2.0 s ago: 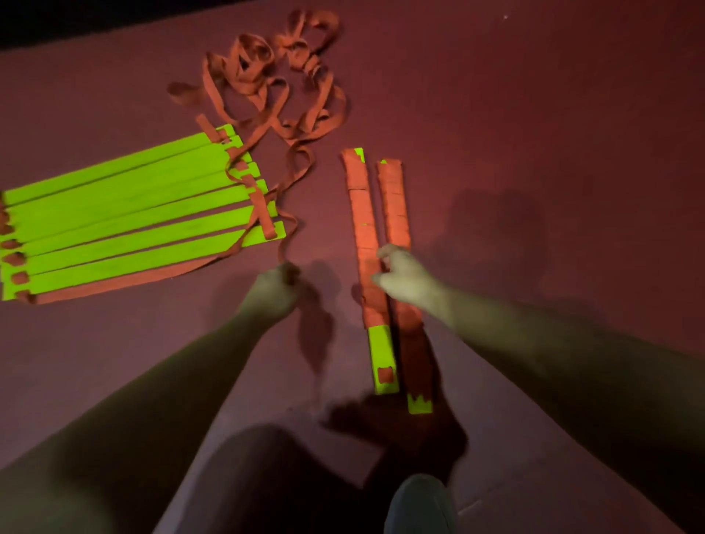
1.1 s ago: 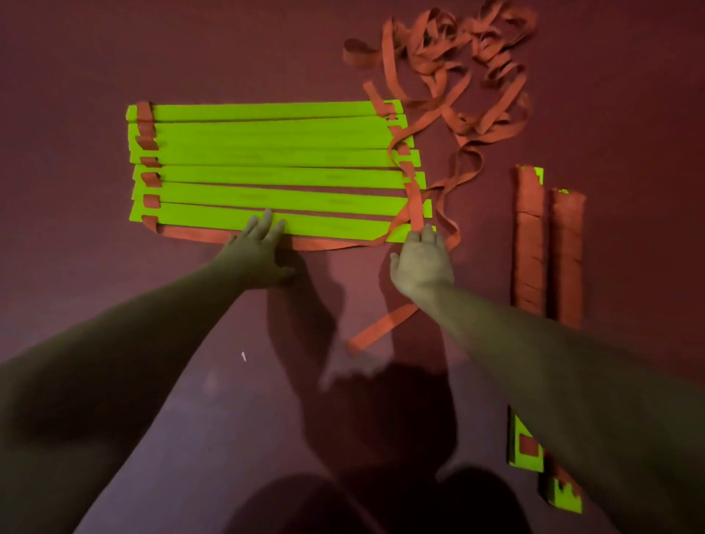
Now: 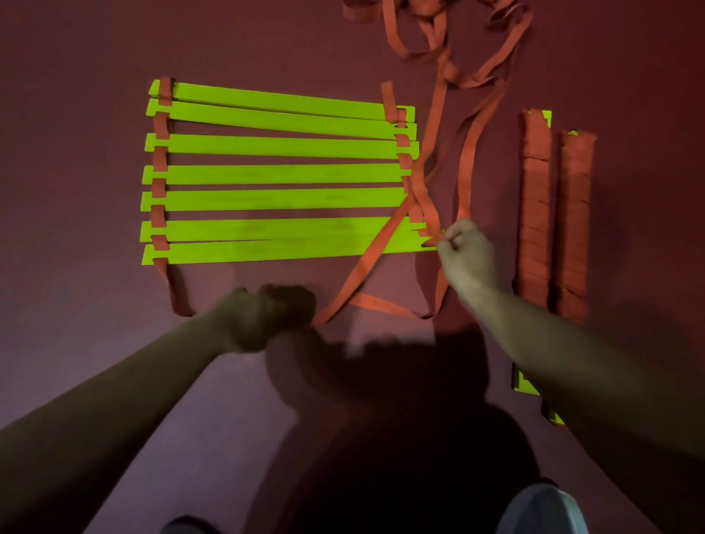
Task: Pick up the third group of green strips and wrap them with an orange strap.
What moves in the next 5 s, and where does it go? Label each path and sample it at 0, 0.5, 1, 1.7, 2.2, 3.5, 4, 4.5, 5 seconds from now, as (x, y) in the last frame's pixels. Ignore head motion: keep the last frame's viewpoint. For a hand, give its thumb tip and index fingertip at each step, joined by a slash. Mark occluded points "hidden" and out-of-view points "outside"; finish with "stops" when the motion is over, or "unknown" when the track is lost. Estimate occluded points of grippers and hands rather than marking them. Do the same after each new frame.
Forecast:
green ladder strips joined by an orange strap: (284, 178) (283, 178) (274, 179) (315, 160) (274, 403) (382, 416) (392, 438) (405, 438) (398, 446)
left hand: (287, 324)/(290, 314) (349, 279)/(348, 234) (343, 267)/(338, 233) unknown
right hand: (443, 243)/(442, 239) (423, 235)/(442, 245) (397, 230)/(409, 238) unknown

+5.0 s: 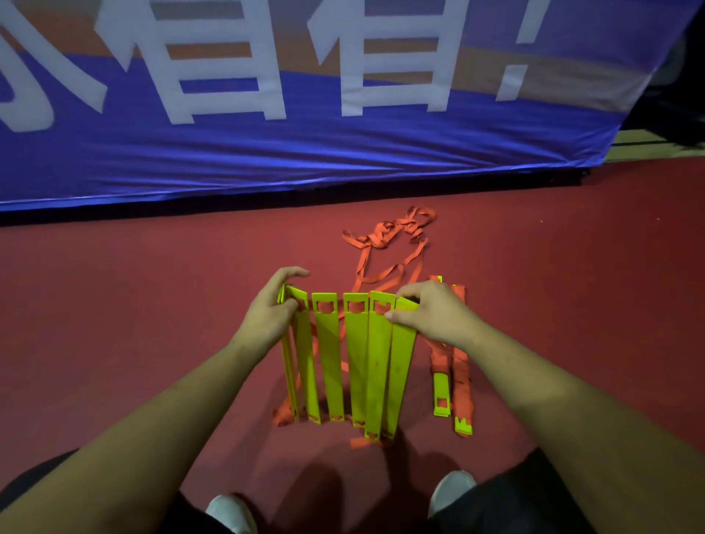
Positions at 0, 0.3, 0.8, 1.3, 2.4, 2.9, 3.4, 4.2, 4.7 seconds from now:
green ladder strips joined by an orange strap: (347, 358) (351, 357) (351, 355) (349, 356) (343, 360) (341, 361) (340, 362) (339, 358) (325, 362)
left hand: (290, 307)/(311, 275) (325, 310)/(313, 284) (308, 313)/(331, 289) (342, 317)/(318, 305) (346, 319)/(334, 306) (354, 320)/(327, 301) (352, 321)/(325, 297) (346, 317)/(326, 288) (330, 332)/(329, 307)
right hand: (385, 314)/(398, 315) (382, 314)/(395, 314) (376, 309)/(391, 314) (369, 310)/(387, 316) (362, 325)/(362, 317) (375, 307)/(385, 311) (374, 300)/(381, 307) (350, 318)/(348, 316) (328, 320)/(341, 319)

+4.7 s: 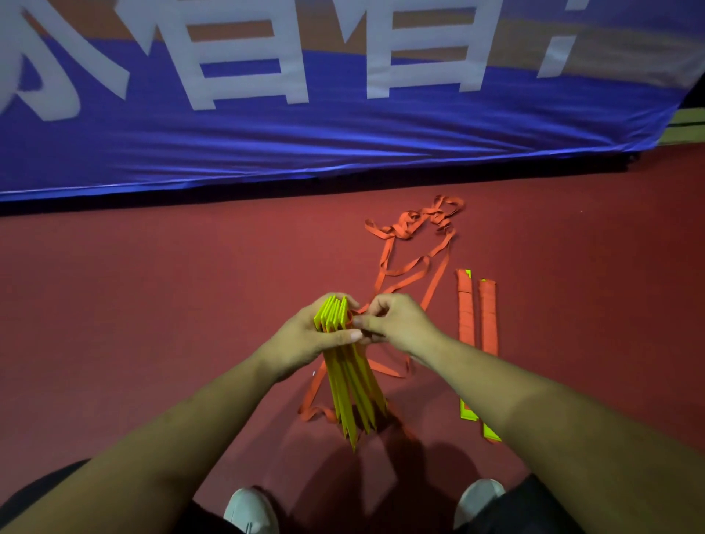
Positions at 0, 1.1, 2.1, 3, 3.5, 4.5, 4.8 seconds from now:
green ladder strips joined by an orange strap: (350, 369) (381, 331) (376, 340) (394, 297) (411, 309) (401, 291) (384, 282)
left hand: (357, 337)/(356, 309) (308, 231)/(295, 243) (293, 225)/(287, 253) (308, 303)/(302, 314) (311, 352)/(304, 355) (362, 366)/(353, 360) (337, 330)/(318, 313)
right hand: (354, 323)/(368, 322) (353, 325)/(364, 326) (344, 317)/(340, 321) (375, 278)/(374, 263) (398, 258)/(402, 256) (438, 227)/(440, 226) (399, 264)/(401, 257)

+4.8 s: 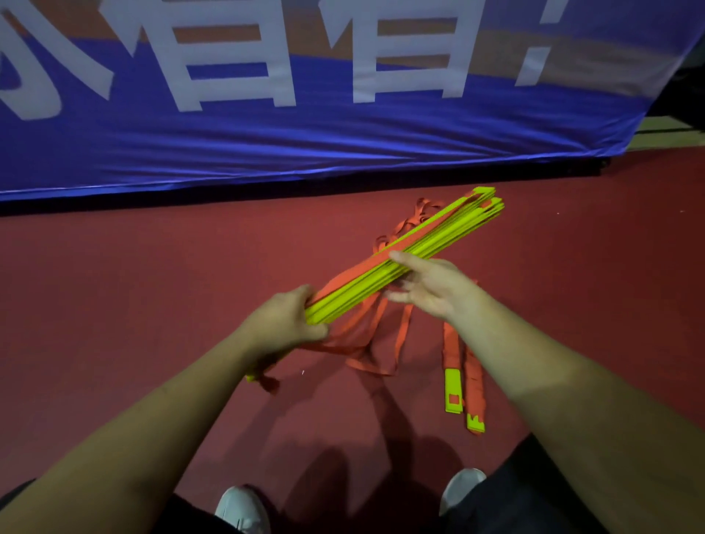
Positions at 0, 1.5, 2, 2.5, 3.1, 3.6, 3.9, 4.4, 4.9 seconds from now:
green ladder strips joined by an orange strap: (372, 281) (466, 326) (405, 314) (383, 308) (372, 315) (369, 328) (366, 330) (372, 323) (380, 323)
left hand: (328, 327)/(310, 310) (230, 272)/(237, 261) (302, 278)/(281, 217) (272, 221)/(283, 214) (274, 206)/(277, 217) (253, 194)/(284, 213) (263, 187)/(302, 209) (286, 198)/(312, 208) (300, 213)/(298, 249)
right hand: (387, 263)/(388, 257) (386, 310)/(414, 316) (369, 293)/(398, 305) (355, 284)/(373, 303) (342, 288)/(368, 308) (318, 281)/(319, 298) (323, 283)/(315, 300) (333, 263)/(322, 279) (329, 271)/(333, 281)

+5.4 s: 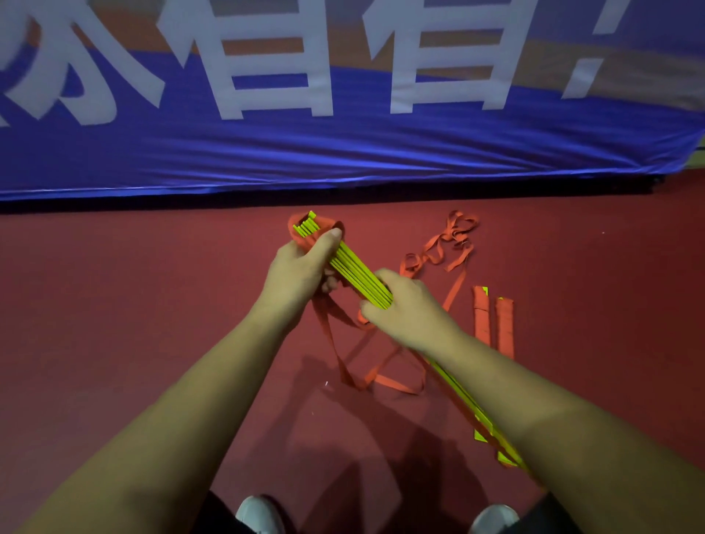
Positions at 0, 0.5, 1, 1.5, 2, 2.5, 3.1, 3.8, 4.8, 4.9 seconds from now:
green ladder strips joined by an orange strap: (410, 336) (409, 342) (423, 347) (407, 338) (405, 324) (397, 326) (411, 331) (386, 322) (367, 307) (355, 306)
left hand: (338, 229)/(342, 256) (347, 237)/(355, 228) (342, 241)/(341, 266) (341, 227)/(336, 248) (340, 235)/(337, 231) (328, 236)/(328, 244) (322, 224)/(323, 263) (327, 233)/(332, 244) (340, 227)/(335, 239) (331, 226)/(328, 229)
right hand: (362, 300)/(370, 292) (371, 297)/(364, 305) (371, 291)/(377, 299) (352, 301)/(372, 284) (367, 299)/(383, 287) (362, 282)/(385, 304) (364, 276)/(370, 281) (348, 295)/(351, 298) (347, 282)/(360, 273) (358, 271)/(351, 268)

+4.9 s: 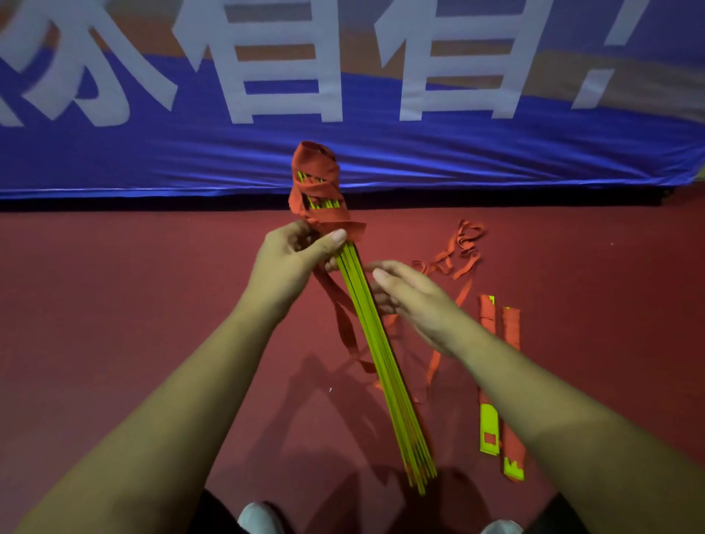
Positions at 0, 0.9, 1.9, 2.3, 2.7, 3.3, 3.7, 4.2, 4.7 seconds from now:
green ladder strips joined by an orange strap: (367, 314) (384, 315) (371, 310) (383, 307) (391, 314) (367, 293) (381, 297) (373, 302) (380, 290)
left hand: (345, 234)/(342, 236) (350, 237)/(327, 238) (308, 214)/(312, 203) (323, 226)/(322, 246) (350, 245)/(334, 263) (333, 235)/(332, 237) (337, 235)/(327, 252) (325, 225)/(324, 240) (322, 245)/(324, 255)
right hand: (370, 278)/(363, 275) (358, 291)/(383, 286) (353, 297)/(356, 305) (363, 290)/(367, 286) (358, 294)/(385, 292) (348, 310)/(360, 292) (361, 300)/(375, 296) (365, 295)/(371, 301) (373, 288)/(392, 282)

